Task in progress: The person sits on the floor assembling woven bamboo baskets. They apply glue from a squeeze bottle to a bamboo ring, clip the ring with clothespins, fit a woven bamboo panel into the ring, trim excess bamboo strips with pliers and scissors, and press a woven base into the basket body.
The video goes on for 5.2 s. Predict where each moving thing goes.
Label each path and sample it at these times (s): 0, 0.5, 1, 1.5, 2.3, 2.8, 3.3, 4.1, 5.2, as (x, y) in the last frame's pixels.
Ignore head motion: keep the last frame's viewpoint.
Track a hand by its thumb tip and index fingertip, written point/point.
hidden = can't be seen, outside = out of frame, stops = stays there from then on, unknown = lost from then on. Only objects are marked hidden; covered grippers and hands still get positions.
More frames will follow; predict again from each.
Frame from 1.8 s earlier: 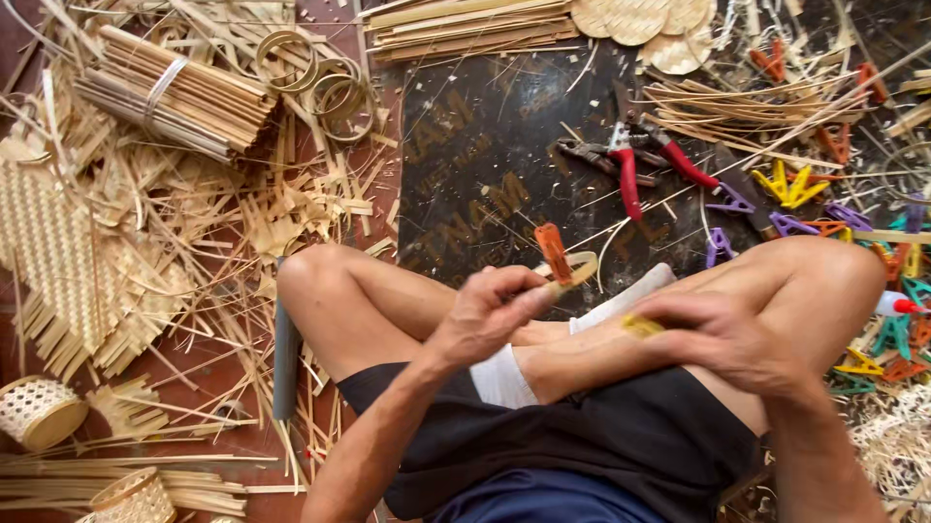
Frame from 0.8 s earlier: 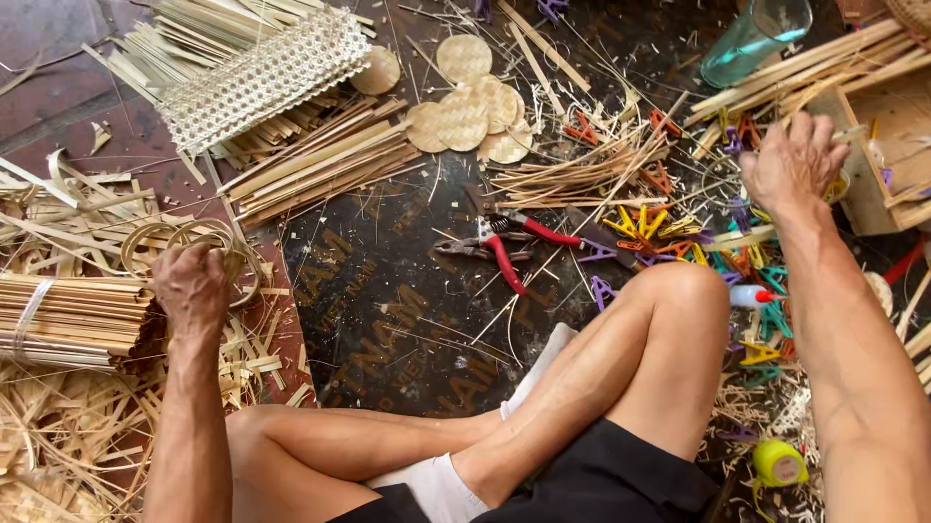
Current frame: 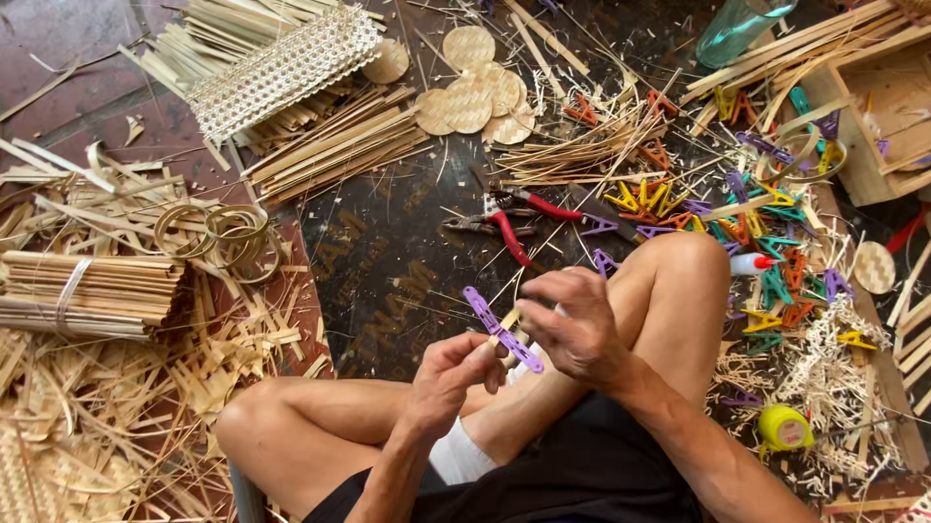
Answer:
bamboo ring: (509, 328) (468, 370) (487, 361) hidden hidden hidden hidden hidden hidden
bamboo ring: (804, 138) (804, 138) (804, 138) (691, 197) (533, 279) (465, 303) (399, 282) hidden hidden
bamboo ring: hidden hidden hidden hidden hidden hidden hidden (828, 85) (568, 278)
purple clothespin: (521, 352) (546, 329) hidden hidden hidden hidden hidden hidden hidden
purple clothespin: (482, 309) (497, 364) (499, 355) hidden hidden hidden hidden hidden hidden
purple clothespin: (764, 148) (764, 148) (764, 148) (672, 190) (537, 251) (541, 305) (603, 183) hidden hidden
purple clothespin: (829, 125) (829, 125) (829, 125) (684, 181) (492, 255) (446, 302) (571, 209) hidden hidden
teal clothespin: (800, 102) (800, 102) (800, 102) (800, 102) (800, 102) hidden hidden (805, 96) (548, 267)
left hand: (485, 343)/(501, 350) (484, 401)/(477, 401) (498, 403)/(480, 412) (299, 287)/(300, 295) (484, 284)/(508, 282) (468, 331)/(469, 330) (395, 313)/(397, 311) (320, 290)/(305, 275) (558, 299)/(563, 299)
right hand: (532, 320)/(529, 301) (546, 361)/(529, 342) (510, 342)/(508, 346) (789, 126)/(786, 141) (554, 304)/(550, 298) (534, 317)/(518, 305) (570, 202)/(570, 190) (825, 91)/(851, 77) (605, 316)/(583, 298)

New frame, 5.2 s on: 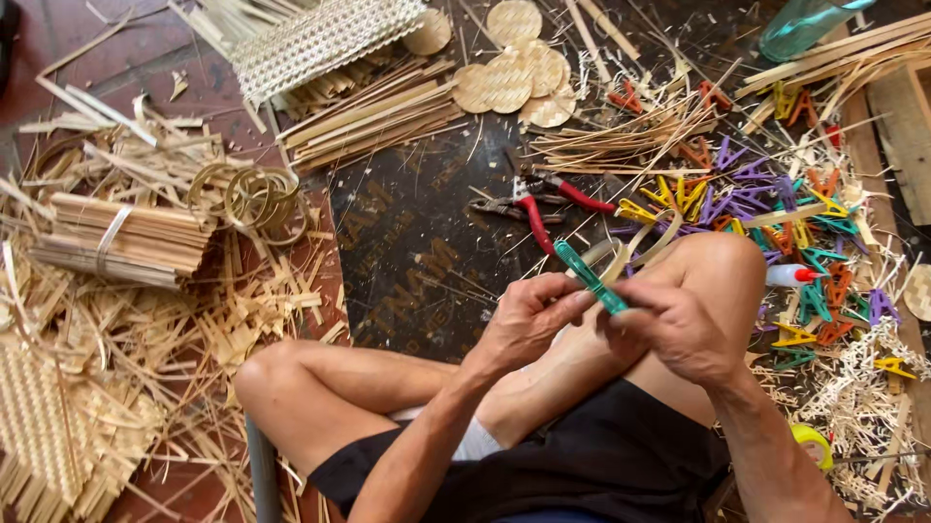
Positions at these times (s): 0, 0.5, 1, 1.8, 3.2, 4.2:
bamboo ring: (594, 276) (505, 349) (184, 208) hidden hidden hidden
bamboo ring: hidden hidden hidden (522, 298) (169, 184) hidden
teal clothespin: (610, 301) (584, 284) (810, 143) hidden (862, 127) hidden
teal clothespin: (575, 263) (551, 317) (777, 153) (766, 126) stops
left hand: (581, 297)/(586, 297) (496, 380)/(492, 374) (211, 217)/(215, 233) (484, 306)/(501, 308) (197, 201)/(200, 223) (478, 324)/(493, 328)
right hand: (629, 319)/(607, 298) (585, 306)/(583, 274) (778, 151)/(797, 136) (545, 279)/(534, 259) (810, 192)/(832, 192) (529, 324)/(510, 315)

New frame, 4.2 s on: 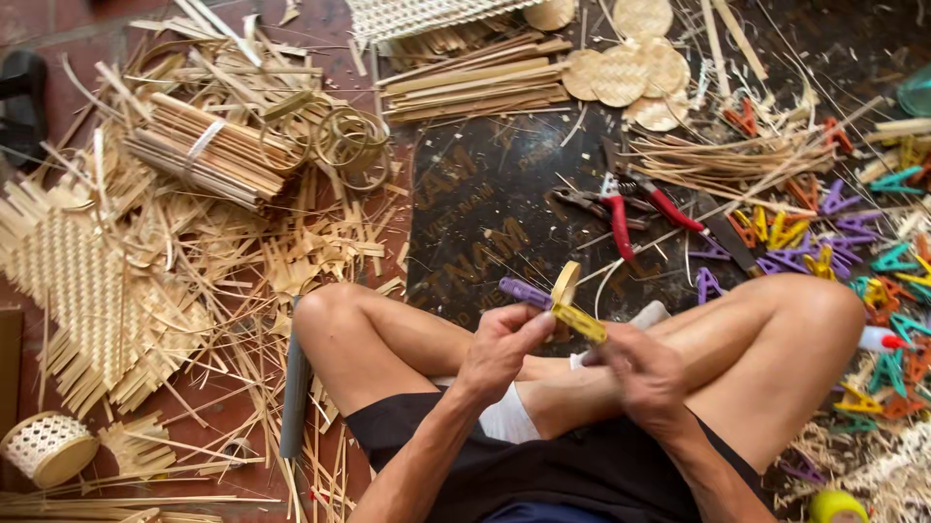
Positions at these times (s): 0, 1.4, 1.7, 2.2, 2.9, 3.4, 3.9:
woven bamboo lattice panel: (444, 12) (444, 12) (444, 12) outside (356, 312) (343, 362) (368, 366)
bamboo ring: (564, 291) (309, 119) hidden hidden hidden hidden hidden
left hand: (551, 323)/(565, 330) (343, 140)/(331, 131) (425, 221)/(421, 208) (422, 192)/(422, 184) (321, 259)/(322, 243) (290, 322)/(290, 311) (327, 380)/(345, 333)
right hand: (607, 335)/(588, 321) (797, 144)/(806, 166) outside outside (395, 353)/(379, 338) (382, 413)/(359, 407) (366, 344)/(362, 341)

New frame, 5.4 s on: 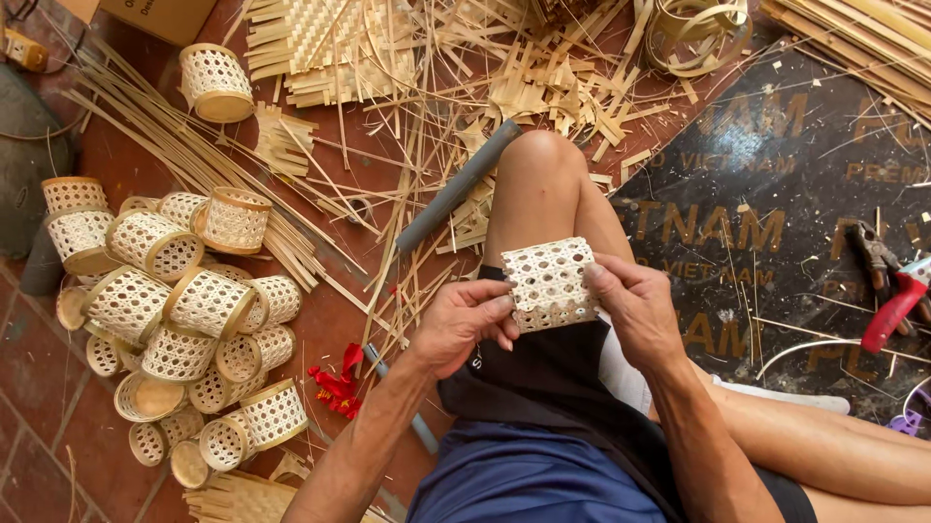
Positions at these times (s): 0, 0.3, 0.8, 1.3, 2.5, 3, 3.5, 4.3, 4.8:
woven bamboo lattice panel: (550, 283) (545, 282) (545, 285) (549, 243) (531, 220) (529, 208) (538, 200) (535, 208) (622, 235)
left hand: (506, 303)/(519, 299) (521, 305)/(530, 301) (511, 302)/(521, 300) (514, 288)/(520, 275) (484, 244)/(489, 240) (494, 234)/(496, 225) (506, 232)/(504, 215) (523, 224)/(538, 205) (600, 258)/(617, 229)
right hand: (590, 270)/(572, 259) (579, 259)/(564, 253) (582, 275)/(575, 264) (587, 284)/(579, 263) (566, 249)/(552, 237) (567, 237)/(553, 222) (577, 230)/(585, 191) (538, 234)/(552, 179) (652, 283)/(644, 269)

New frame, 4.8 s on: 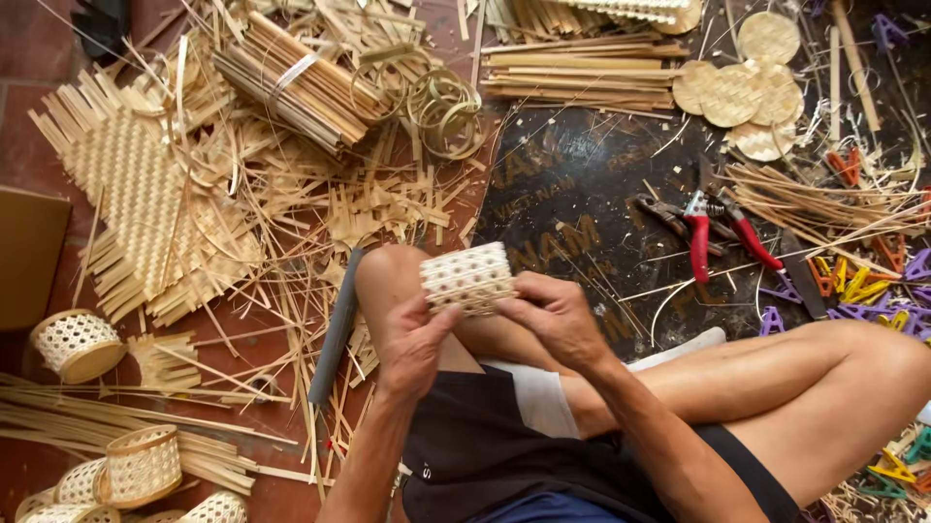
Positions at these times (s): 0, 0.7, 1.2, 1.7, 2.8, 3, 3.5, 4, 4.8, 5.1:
woven bamboo lattice panel: (467, 280) (549, 250) (525, 232) (521, 224) (576, 264) (580, 265) (583, 267) (573, 253) (509, 230) (524, 237)
bamboo rim ring: hidden (451, 116) (458, 118) (486, 60) (588, 255) (590, 258) (590, 265) (578, 246) (500, 206) (516, 212)
left hand: (458, 307)/(461, 278) (560, 272)/(536, 207) (542, 259)/(487, 200) (541, 252)/(482, 194) (587, 300)/(570, 230) (588, 301)/(569, 232) (596, 304)/(567, 240) (593, 293)/(547, 216) (519, 228)/(474, 193) (529, 228)/(493, 202)
right hand: (504, 305)/(497, 297) (549, 240)/(547, 253) (494, 136)/(490, 131) (499, 113)/(499, 103) (607, 248)/(608, 241) (607, 248)/(603, 237) (616, 241)/(612, 240) (621, 241)/(606, 244) (529, 210)/(500, 185) (543, 272)/(533, 191)

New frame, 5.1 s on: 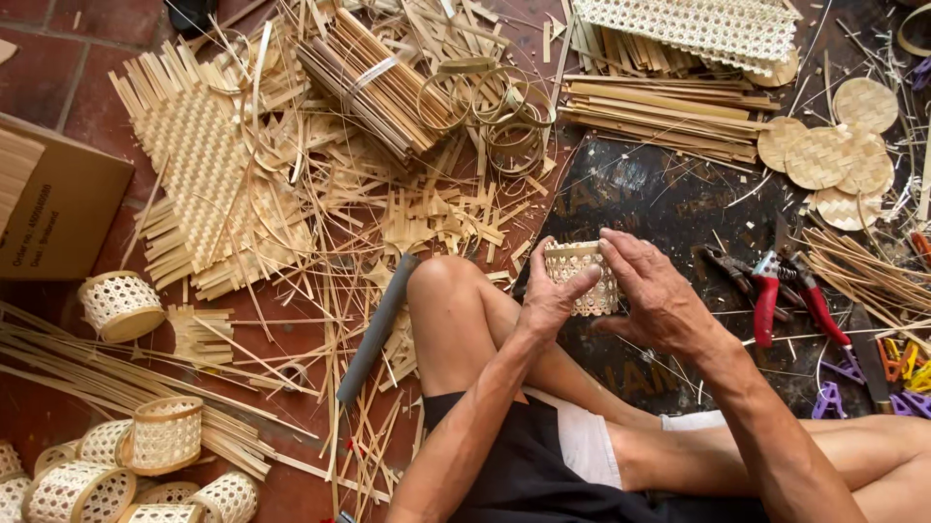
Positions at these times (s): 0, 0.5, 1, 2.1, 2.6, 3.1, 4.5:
woven bamboo lattice panel: (580, 278) (616, 270) (625, 280) (625, 280) (624, 288) (624, 282) (617, 284)
bamboo rim ring: (575, 250) (614, 272) (617, 280) (617, 280) (618, 288) (618, 281) (612, 283)
bamboo rim ring: (515, 147) (515, 147) (530, 108) (640, 325) (643, 300) (640, 291) (636, 295)
left hand: (592, 273)/(552, 235) (592, 269)/(569, 254) (511, 106)/(503, 113) (613, 284)/(616, 265) (613, 271)/(612, 260) (610, 267)/(611, 259) (597, 286)/(596, 277)
right hand: (601, 321)/(606, 239) (639, 262)/(627, 261) (679, 259)/(683, 244) (670, 316)/(665, 305) (674, 295)/(678, 287) (672, 274)/(676, 274) (657, 307)/(657, 295)

